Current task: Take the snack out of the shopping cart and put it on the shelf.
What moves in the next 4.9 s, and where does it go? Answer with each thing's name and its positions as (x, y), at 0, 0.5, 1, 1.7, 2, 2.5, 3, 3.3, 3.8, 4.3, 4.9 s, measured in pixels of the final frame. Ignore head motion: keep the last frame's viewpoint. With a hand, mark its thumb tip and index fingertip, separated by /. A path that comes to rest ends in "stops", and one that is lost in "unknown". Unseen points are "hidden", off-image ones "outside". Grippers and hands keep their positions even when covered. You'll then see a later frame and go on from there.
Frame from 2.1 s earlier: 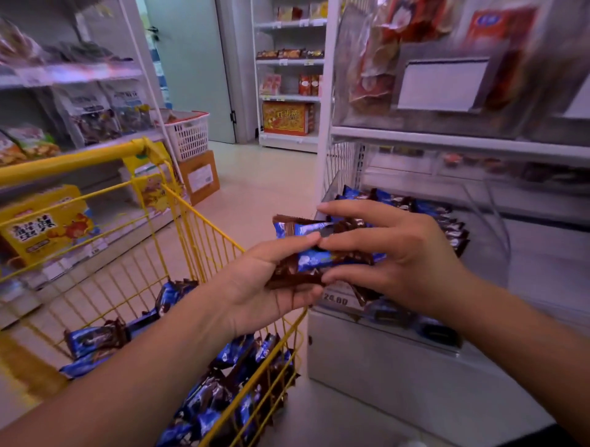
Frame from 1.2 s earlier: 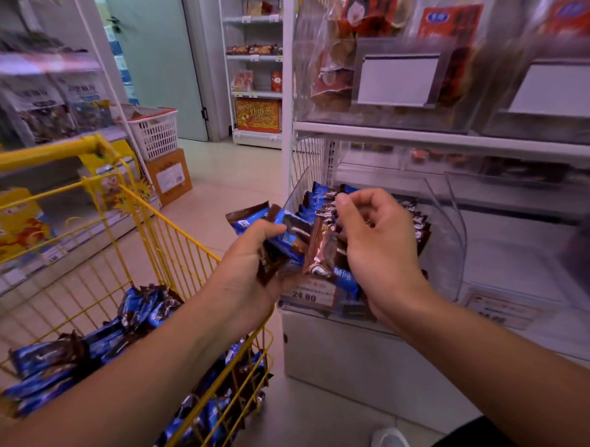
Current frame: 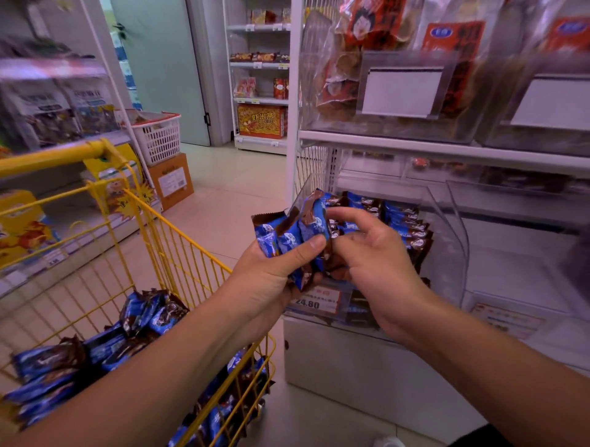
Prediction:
bunch of blue and brown snack packets: (295, 238) (316, 237) (359, 229) (412, 231) (405, 254) (401, 259) (404, 265) hidden hidden hidden hidden
bunch of blue and brown snack packets: hidden hidden hidden hidden hidden hidden hidden hidden hidden (160, 358) (141, 343)
left hand: (326, 243)/(326, 226) (324, 220)/(338, 220) (330, 188)/(361, 211) (342, 269)/(338, 245) (344, 272)/(341, 243) (343, 274)/(340, 244) (327, 272)/(328, 260) (197, 257)/(181, 263) (139, 385)/(116, 368) (125, 384)/(112, 366) (115, 375)/(122, 343)
right hand: (329, 241)/(324, 217) (331, 227)/(314, 226) (361, 218)/(337, 224) (410, 253)/(407, 213) (409, 284)/(388, 236) (404, 289)/(387, 216) (394, 278)/(400, 253) (232, 289)/(250, 268) (230, 386)/(167, 342) (213, 406)/(171, 380) (180, 362)/(163, 345)

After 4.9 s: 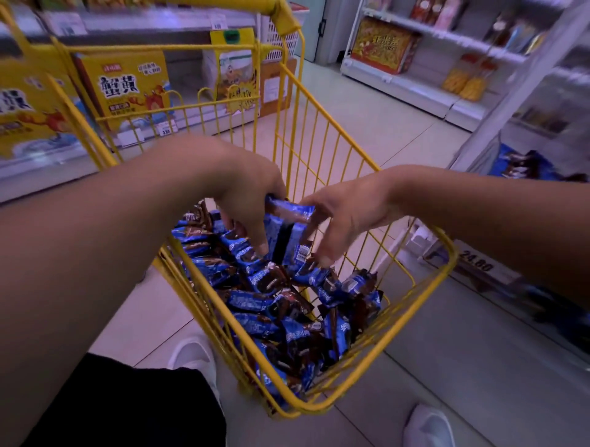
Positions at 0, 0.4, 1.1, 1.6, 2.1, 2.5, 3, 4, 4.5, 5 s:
bunch of blue and brown snack packets: (288, 230) (289, 225) outside outside outside outside outside outside outside outside
left hand: (268, 250)/(270, 223) (280, 245)/(282, 220) outside/(571, 157) outside outside outside outside outside unknown
right hand: (324, 264)/(296, 241) (346, 316)/(338, 292) outside outside outside outside outside outside outside outside

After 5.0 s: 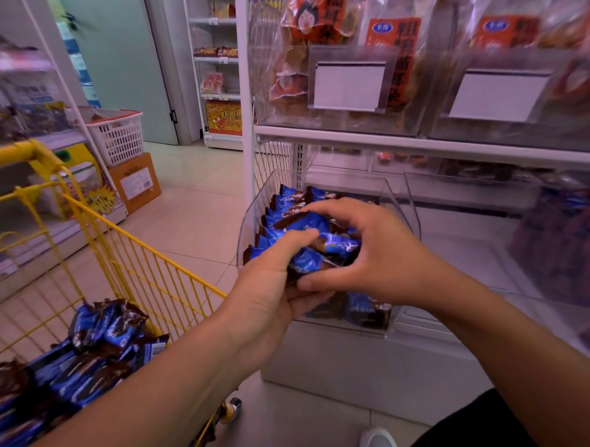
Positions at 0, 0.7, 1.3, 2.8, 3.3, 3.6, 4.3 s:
bunch of blue and brown snack packets: (313, 244) (308, 243) (321, 242) (292, 247) (316, 186) (290, 177) (284, 183)
left hand: (320, 233)/(330, 239) (334, 253)/(299, 219) (315, 228)/(331, 229) (277, 201)/(303, 221) (277, 224)/(256, 214) (247, 231)/(244, 239) (241, 238)/(246, 242)
right hand: (300, 285)/(299, 212) (312, 240)/(315, 236) (315, 236)/(314, 217) (342, 296)/(352, 239) (325, 193)/(323, 197) (296, 182)/(300, 171) (288, 190)/(297, 177)

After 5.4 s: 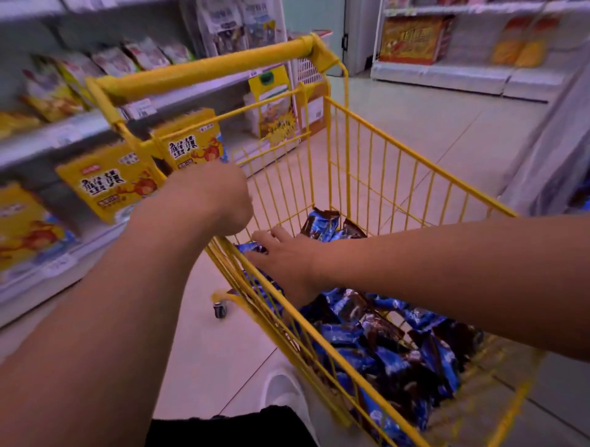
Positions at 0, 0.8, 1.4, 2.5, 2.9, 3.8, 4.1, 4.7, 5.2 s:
bunch of blue and brown snack packets: hidden hidden (387, 300) (425, 247) outside outside outside outside outside
left hand: (249, 191)/(233, 201) (251, 199)/(241, 204) (275, 207)/(258, 210) (374, 196)/(345, 227) outside outside outside outside outside
right hand: (282, 321)/(245, 254) (282, 311)/(243, 269) (392, 314)/(343, 294) (404, 246)/(378, 223) outside outside outside outside outside

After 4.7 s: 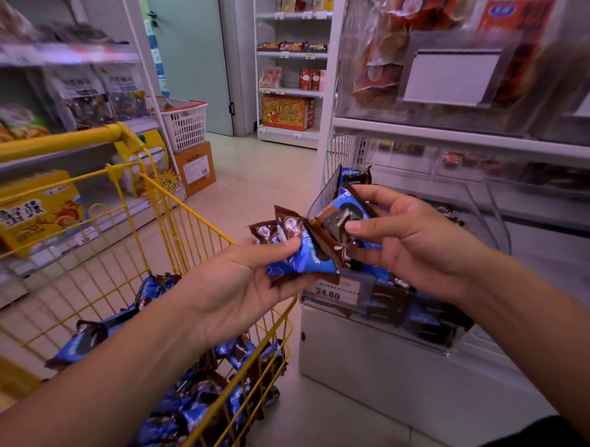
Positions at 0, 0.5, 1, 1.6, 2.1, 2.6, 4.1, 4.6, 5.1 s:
bunch of blue and brown snack packets: (313, 240) (306, 242) (328, 283) (380, 179) (353, 179) (350, 185) hidden hidden hidden
bunch of blue and brown snack packets: hidden hidden hidden hidden hidden hidden (158, 300) (158, 308) (137, 273)
left hand: (305, 246)/(304, 233) (293, 224)/(316, 228) (339, 309)/(345, 250) (302, 231)/(290, 232) (311, 236)/(303, 243) (307, 237)/(303, 245) (72, 305)/(63, 299) (95, 297)/(84, 292) (113, 235)/(113, 278)
right hand: (347, 230)/(336, 193) (326, 223)/(324, 241) (350, 311)/(308, 246) (362, 169)/(370, 172) (335, 189)/(361, 170) (343, 192)/(352, 165) (196, 305)/(135, 293) (179, 324)/(139, 300) (138, 279)/(120, 259)

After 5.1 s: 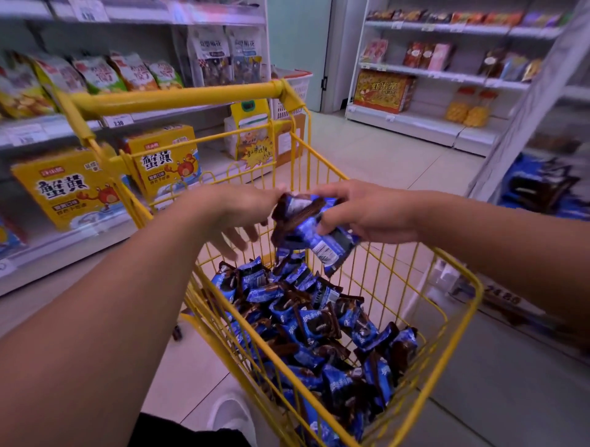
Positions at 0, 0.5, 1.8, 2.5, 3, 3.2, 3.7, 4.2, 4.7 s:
bunch of blue and brown snack packets: (312, 229) (482, 192) (580, 216) (588, 247) outside (586, 243) (589, 246) (570, 257) (538, 180)
left hand: (289, 188)/(271, 229) (440, 174)/(437, 186) (583, 246)/(568, 200) (548, 213)/outside outside (585, 243)/outside outside (575, 249)/(559, 247) (504, 226)/(489, 212)
right hand: (316, 235)/(294, 212) (521, 224)/(549, 160) outside outside outside/(585, 205) outside/(569, 216) outside/(586, 200) (587, 279)/(541, 233) (520, 176)/(543, 177)

